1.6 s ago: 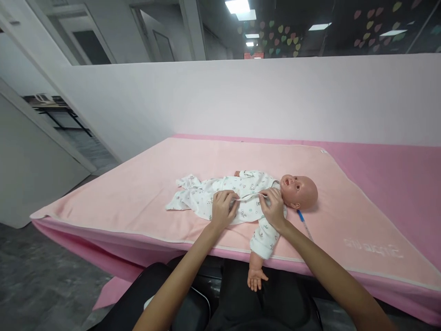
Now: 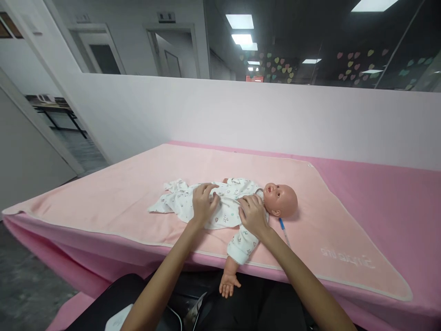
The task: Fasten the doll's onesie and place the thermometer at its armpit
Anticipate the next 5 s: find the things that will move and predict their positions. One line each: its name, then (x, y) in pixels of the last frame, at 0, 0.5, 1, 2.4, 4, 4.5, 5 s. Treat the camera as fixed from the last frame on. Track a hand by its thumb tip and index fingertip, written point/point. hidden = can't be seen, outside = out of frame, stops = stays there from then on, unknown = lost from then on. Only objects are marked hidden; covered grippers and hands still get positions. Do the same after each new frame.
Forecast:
thermometer with blue end: (285, 234) (285, 234) (292, 241) (247, 184) hidden hidden hidden
left hand: (216, 193)/(220, 189) (249, 192)/(248, 196) unknown
right hand: (243, 207)/(238, 202) (291, 247)/(296, 239) (304, 252)/(302, 248) (259, 183)/(257, 184) (291, 186)/(283, 191) (289, 185)/(280, 191) (291, 186)/(284, 191)

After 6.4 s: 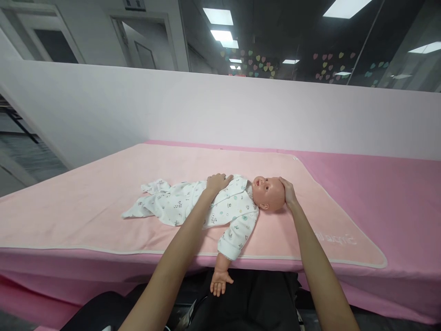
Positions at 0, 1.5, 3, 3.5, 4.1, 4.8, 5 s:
left hand: (232, 176)/(227, 181) (230, 171)/(232, 178) (233, 176)/(237, 178) (237, 181)/(239, 180) (239, 188)/(241, 186) stops
right hand: (279, 177)/(272, 180) (265, 178)/(262, 178) (298, 239)/(293, 239) (243, 192)/(238, 187) (242, 191)/(236, 190) (241, 191)/(239, 189) (241, 191)/(240, 187)

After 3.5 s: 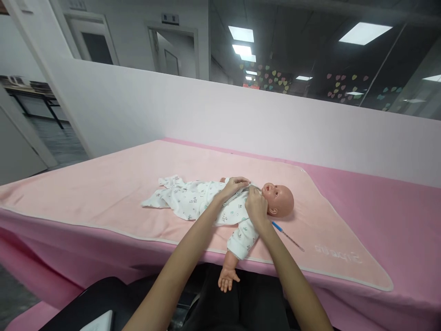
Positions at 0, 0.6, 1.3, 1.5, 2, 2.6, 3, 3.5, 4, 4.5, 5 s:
left hand: (249, 184)/(250, 184) (251, 192)/(252, 190) stops

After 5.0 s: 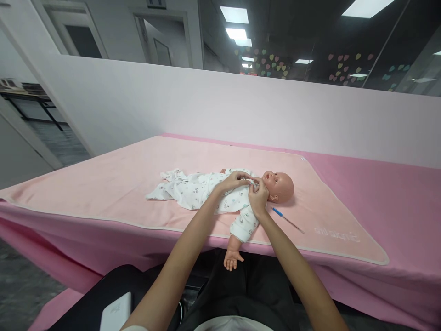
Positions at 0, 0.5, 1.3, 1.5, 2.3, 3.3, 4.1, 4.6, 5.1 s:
left hand: (251, 183)/(254, 180) (250, 184)/(254, 179) (248, 183)/(253, 178) (248, 183)/(253, 178) (238, 190)/(248, 173) (235, 187)/(241, 180) (236, 186)/(238, 182) (232, 185)/(237, 185) (234, 185)/(237, 180)
right hand: (254, 185)/(252, 180) (255, 183)/(251, 181) (252, 183)/(248, 179) (253, 183)/(249, 180) (242, 185)/(238, 183) stops

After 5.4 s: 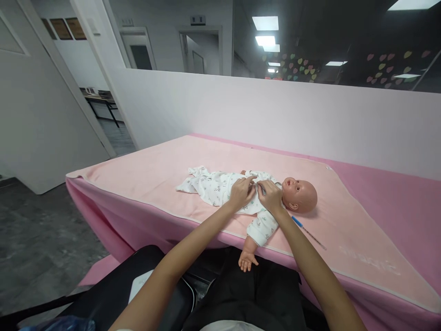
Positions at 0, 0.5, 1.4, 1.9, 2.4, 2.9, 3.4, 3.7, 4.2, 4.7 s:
left hand: (253, 186)/(257, 180) (252, 186)/(254, 187) (255, 186)/(255, 187) (253, 188)/(254, 186) (252, 187)/(254, 187) (254, 186)/(253, 188) (255, 187)/(256, 187) (248, 189)/(248, 188) (239, 186)/(244, 183) (239, 186)/(245, 182)
right hand: (260, 185)/(257, 186) (260, 185)/(257, 183) (260, 186)/(257, 183) (260, 185)/(257, 184) (260, 185)/(256, 184) (260, 185)/(257, 184) (261, 186)/(257, 185) (261, 186)/(257, 185) (246, 189)/(245, 187) (244, 190)/(245, 189)

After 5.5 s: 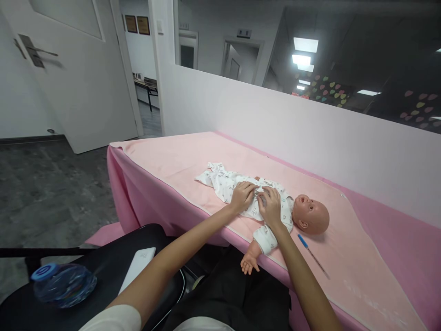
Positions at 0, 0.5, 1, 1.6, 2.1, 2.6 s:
left hand: (255, 190)/(260, 188) (256, 191)/(259, 188) (257, 196)/(260, 194) (255, 196)/(257, 196) (257, 196)/(258, 196) (258, 195)/(254, 198)

